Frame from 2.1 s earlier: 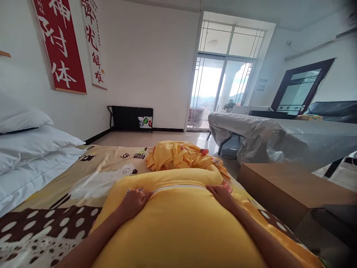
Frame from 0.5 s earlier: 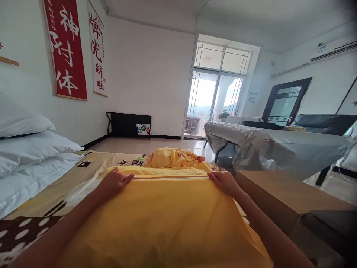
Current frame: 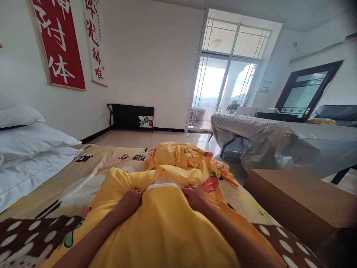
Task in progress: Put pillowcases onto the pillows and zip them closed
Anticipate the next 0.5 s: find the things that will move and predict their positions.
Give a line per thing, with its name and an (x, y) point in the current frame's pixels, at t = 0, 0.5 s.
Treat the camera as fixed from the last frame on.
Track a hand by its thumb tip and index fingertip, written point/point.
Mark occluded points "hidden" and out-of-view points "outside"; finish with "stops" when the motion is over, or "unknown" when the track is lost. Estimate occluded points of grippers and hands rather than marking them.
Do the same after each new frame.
pillow in yellow zippered pillowcase: (162, 220) (151, 224)
left hand: (144, 197)/(141, 203) (96, 185)/(96, 191)
right hand: (181, 193)/(184, 200) (177, 201)/(182, 209)

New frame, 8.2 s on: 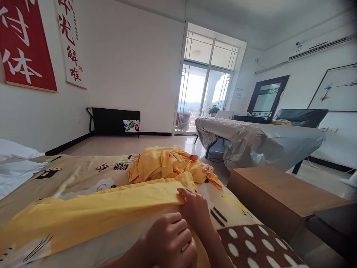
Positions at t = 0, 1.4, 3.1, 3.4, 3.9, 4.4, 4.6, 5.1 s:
pillow in yellow zippered pillowcase: (109, 220) (110, 232) (110, 232) (110, 231) (112, 231) (111, 230) stops
left hand: (195, 243)/(186, 249) (186, 214)/(196, 203) (182, 209)/(188, 202) (177, 215)/(180, 216) (188, 213)/(185, 218) (188, 220)/(189, 217) (190, 220)/(194, 217) (189, 214)/(190, 217)
right hand: (185, 199)/(177, 191) (193, 203)/(181, 187) (196, 197)/(188, 186) (192, 197)/(186, 188) (193, 199)/(188, 195) (192, 198)/(185, 190) stops

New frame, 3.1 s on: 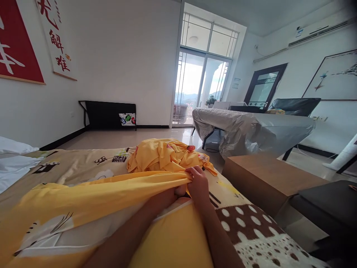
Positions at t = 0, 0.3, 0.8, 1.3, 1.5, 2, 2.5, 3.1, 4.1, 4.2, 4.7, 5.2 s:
left hand: (180, 194)/(185, 188) (174, 199)/(177, 200) (185, 197)/(182, 201) (185, 202)/(186, 200) (186, 202)/(190, 200) (186, 197)/(186, 200) (188, 197)/(187, 197) (188, 201)/(188, 202) (188, 201)/(191, 200) (189, 201)/(191, 200) (186, 199)/(189, 194) (188, 201)/(190, 197)
right hand: (192, 182)/(184, 173) (189, 183)/(183, 175) (190, 184)/(185, 181) (188, 183)/(182, 177) (188, 184)/(183, 178) (190, 183)/(183, 177) (192, 186)/(182, 182) (189, 184)/(182, 177) (188, 186)/(182, 179) (187, 185)/(182, 179) (188, 190)/(181, 184) (188, 186)/(181, 180)

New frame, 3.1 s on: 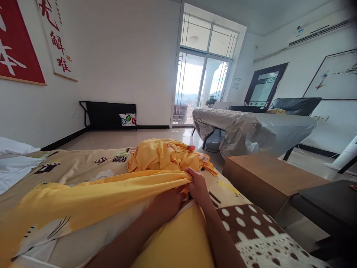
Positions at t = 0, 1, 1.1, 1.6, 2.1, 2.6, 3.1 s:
left hand: (187, 200)/(188, 202) (188, 201)/(191, 200) (188, 201)/(191, 200) (186, 198)/(188, 194) (187, 200)/(190, 197) (186, 200)/(186, 201) (187, 200)/(188, 200)

